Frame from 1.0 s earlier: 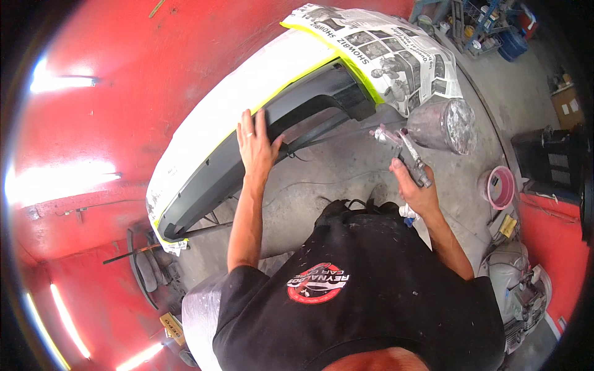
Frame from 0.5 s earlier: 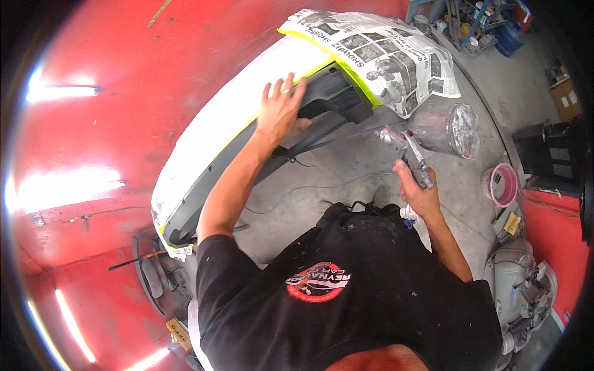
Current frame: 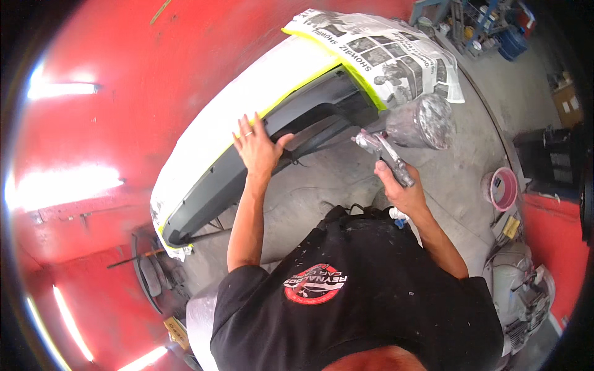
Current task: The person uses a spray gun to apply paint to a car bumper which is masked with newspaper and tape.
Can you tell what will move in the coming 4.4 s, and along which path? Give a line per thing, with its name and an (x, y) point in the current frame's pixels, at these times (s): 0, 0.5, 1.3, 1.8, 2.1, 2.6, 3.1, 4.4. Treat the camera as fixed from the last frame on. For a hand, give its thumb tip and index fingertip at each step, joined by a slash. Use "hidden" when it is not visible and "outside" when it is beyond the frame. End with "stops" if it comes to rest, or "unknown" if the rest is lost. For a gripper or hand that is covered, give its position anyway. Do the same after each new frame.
metal spray gun with paint cup: (397, 140) (422, 139) (405, 141) (397, 137) (393, 134) (371, 139) (356, 148) (508, 149)
left hand: (293, 134)/(258, 112) (328, 134)/(293, 129) (372, 138)/(357, 117) (311, 122)/(278, 100) (297, 140)/(257, 132) (190, 188)/(181, 200) (151, 210)/(156, 230) (448, 73)/(435, 48)
right hand: (378, 163)/(377, 167) (402, 156)/(398, 164) (390, 162)/(388, 168) (388, 156)/(384, 162) (385, 155)/(382, 160) (369, 171)/(368, 175) (356, 193)/(361, 188) (496, 155)/(475, 164)

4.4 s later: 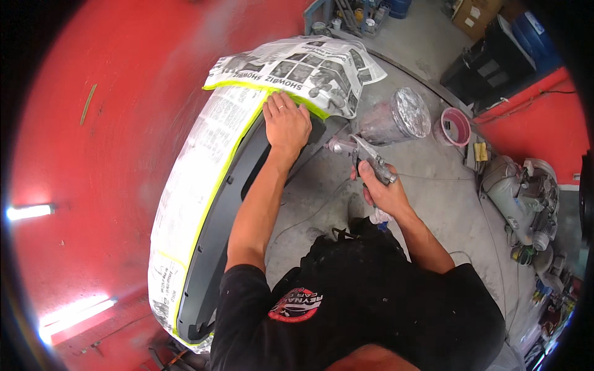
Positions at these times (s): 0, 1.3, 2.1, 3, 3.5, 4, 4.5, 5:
metal spray gun with paint cup: (378, 140) (354, 104) (314, 164) (285, 223) (239, 268) (226, 279) (230, 282) (259, 256)
left hand: (304, 108)/(283, 94) (302, 111)/(275, 97) (225, 232)/(207, 233) (183, 315)/(195, 305) (187, 311)/(195, 313) (189, 301)/(200, 312) (186, 304)/(190, 314) (239, 250)/(209, 233)
right hand: (360, 160)/(356, 176) (341, 128)/(344, 148) (310, 193)/(320, 203) (292, 247)/(304, 244) (247, 287)/(261, 280) (237, 298)/(251, 290) (244, 303)/(258, 295) (261, 283)/(274, 274)

